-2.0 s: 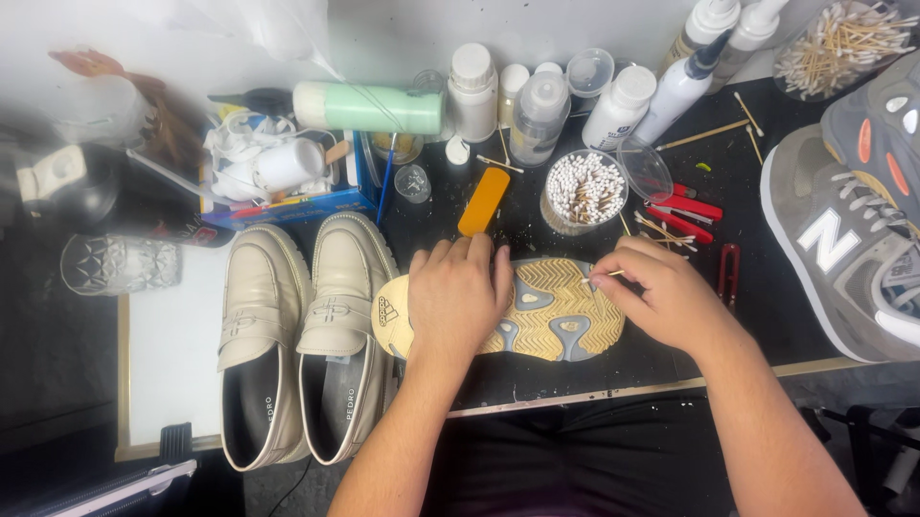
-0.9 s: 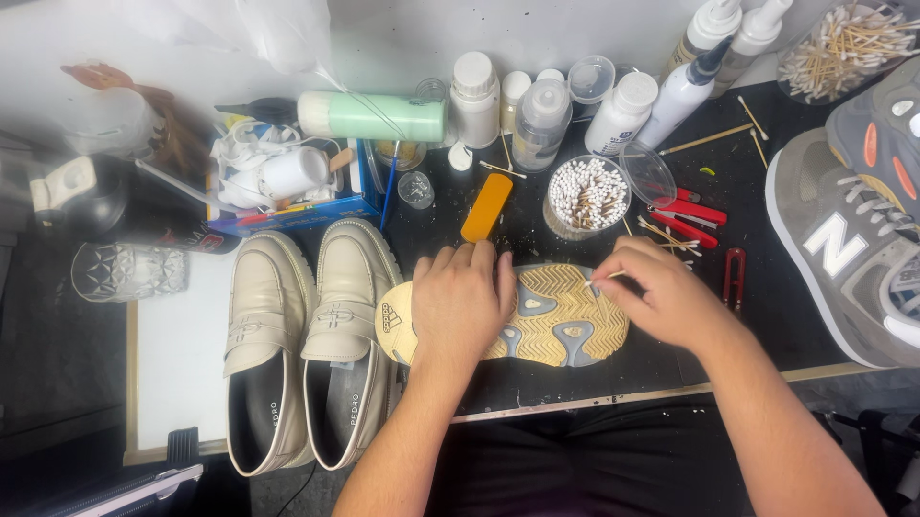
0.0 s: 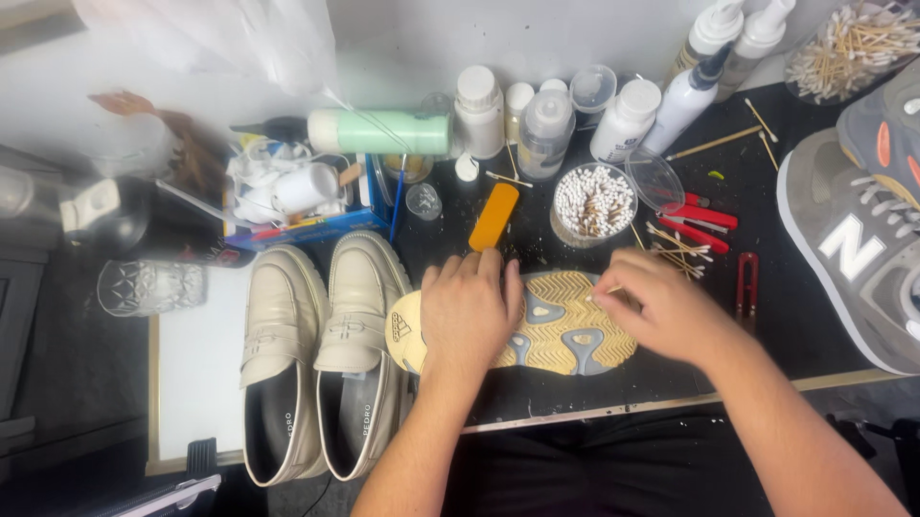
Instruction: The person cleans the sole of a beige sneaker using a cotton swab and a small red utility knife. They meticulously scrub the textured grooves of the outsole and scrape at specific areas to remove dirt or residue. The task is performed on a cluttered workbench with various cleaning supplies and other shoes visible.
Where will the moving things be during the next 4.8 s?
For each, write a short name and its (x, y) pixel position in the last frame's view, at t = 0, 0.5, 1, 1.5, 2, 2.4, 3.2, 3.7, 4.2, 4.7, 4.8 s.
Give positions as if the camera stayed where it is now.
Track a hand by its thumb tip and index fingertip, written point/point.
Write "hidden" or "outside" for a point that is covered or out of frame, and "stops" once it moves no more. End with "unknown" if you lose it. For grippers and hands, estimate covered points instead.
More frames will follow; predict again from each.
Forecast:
wooden cotton swab: (609, 292) (611, 289) (613, 283) (614, 278) (616, 281) (612, 289) (623, 251) (598, 103) (596, 106) (607, 278) (607, 278)
right hand: (602, 294)/(605, 287) (599, 295)/(606, 288) (602, 296)/(606, 289) (602, 295)/(602, 289) (602, 295)/(607, 287) (601, 297)/(607, 290) (611, 255)/(615, 250) (576, 100)/(588, 100) (584, 107)/(593, 109) (600, 289)/(597, 281) (603, 287)/(598, 279)

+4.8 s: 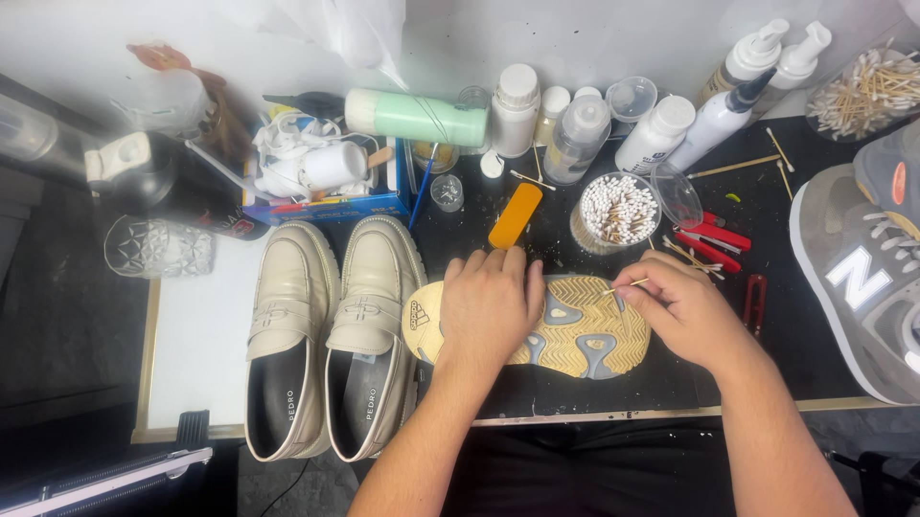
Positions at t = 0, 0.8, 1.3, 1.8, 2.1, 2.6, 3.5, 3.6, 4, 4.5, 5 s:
wooden cotton swab: (628, 286) (625, 286) (620, 294) (618, 302) (618, 304) (628, 304) (636, 302) (624, 316) (633, 306) (625, 308) (624, 300)
right hand: (624, 295)/(619, 286) (619, 296)/(618, 287) (616, 298)/(613, 291) (609, 305)/(610, 296) (608, 306)/(612, 299) (611, 303)/(619, 292) (610, 300)/(622, 300) (608, 299)/(619, 300) (611, 301)/(621, 299) (607, 297)/(616, 296) (605, 294)/(614, 293)

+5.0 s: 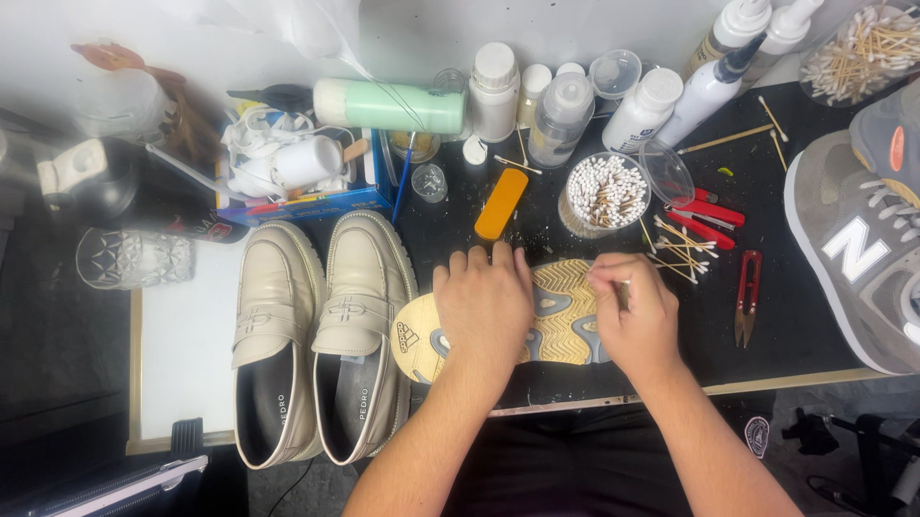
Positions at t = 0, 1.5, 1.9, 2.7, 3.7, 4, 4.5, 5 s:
right hand: (593, 277)/(601, 276) (589, 271)/(597, 270) (588, 273)/(597, 272) (588, 272)/(597, 271) (601, 279)/(607, 274) (612, 280)/(611, 274) (595, 270)/(598, 269) (590, 276)/(594, 277)

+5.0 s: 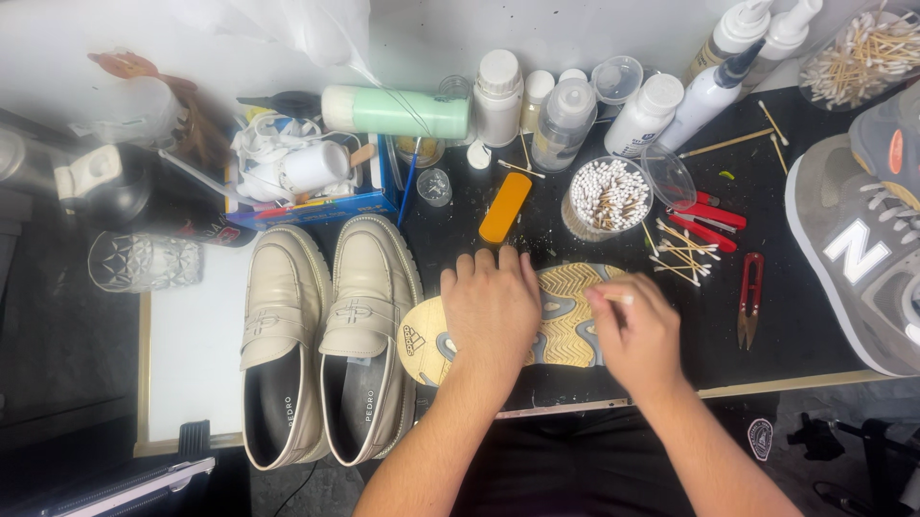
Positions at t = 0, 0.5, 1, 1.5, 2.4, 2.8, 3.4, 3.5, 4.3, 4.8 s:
wooden cotton swab: (611, 299) (622, 280) (625, 280) (618, 293) (701, 246) hidden hidden hidden hidden hidden
wooden cotton swab: hidden hidden hidden hidden hidden hidden (621, 195) (621, 195) (622, 101) (603, 103)
right hand: (597, 282)/(602, 283) (600, 282)/(605, 284) (601, 282)/(606, 284) (599, 278)/(605, 280) (699, 247)/(750, 216) (625, 207)/(631, 194) (628, 198)/(631, 188) (629, 195)/(632, 187) (656, 103)/(666, 101) (620, 108)/(628, 106)

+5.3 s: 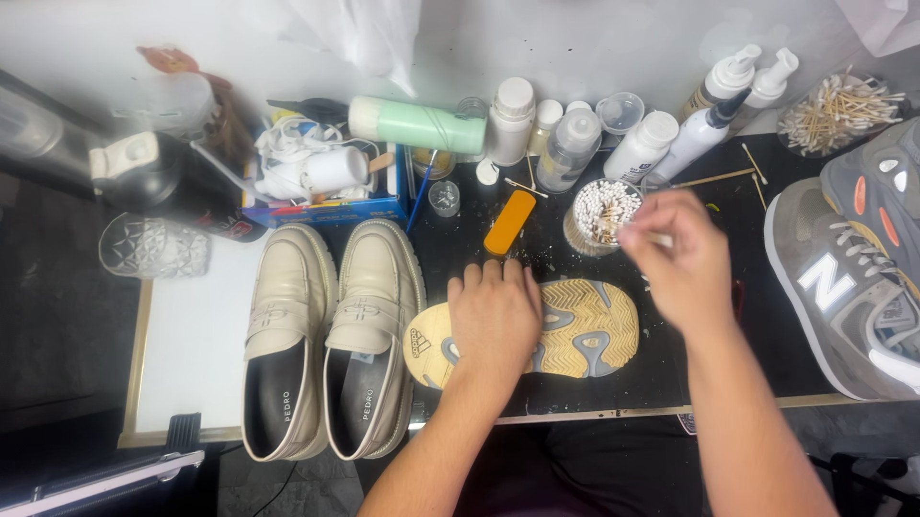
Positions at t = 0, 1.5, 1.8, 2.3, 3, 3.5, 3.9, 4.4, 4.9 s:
wooden cotton swab: (632, 227) (605, 290) (604, 293) (600, 292) (604, 292) (599, 297) (607, 292) (609, 291) (602, 306)
right hand: (626, 234)/(635, 232) (595, 295)/(597, 286) (595, 294)/(596, 286) (594, 293)/(594, 284) (593, 294)/(597, 287) stops

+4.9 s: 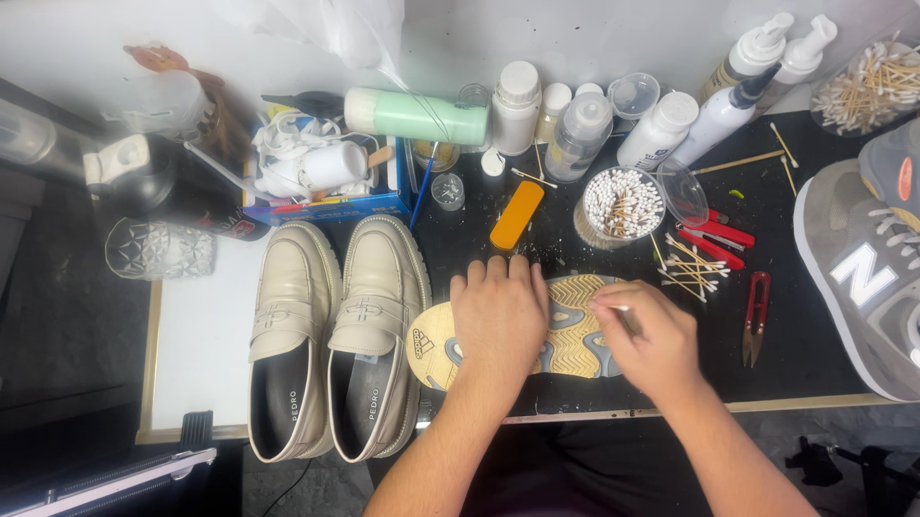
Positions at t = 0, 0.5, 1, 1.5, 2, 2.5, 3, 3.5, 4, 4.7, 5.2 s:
wooden cotton swab: (611, 306) (609, 301) (614, 300) (615, 293) (617, 284) (615, 284) (615, 292) (614, 290) (611, 291) (615, 286) (722, 263)
left hand: (534, 265)/(518, 278) (534, 266)/(519, 281) (533, 265)/(519, 280) (532, 265)/(519, 279) (534, 264)/(520, 281) (535, 264)/(520, 279) (534, 265)/(519, 280) (536, 265)/(521, 280) (538, 262)/(523, 277) (539, 265)/(524, 280) (546, 277)/(536, 284)
right hand: (601, 292)/(605, 291) (602, 292)/(607, 291) (602, 294)/(607, 291) (601, 293)/(606, 290) (602, 292)/(605, 287) (601, 290)/(604, 287) (602, 293)/(603, 286) (600, 295)/(603, 286) (606, 291)/(609, 282) (605, 286)/(610, 278) (708, 267)/(725, 253)

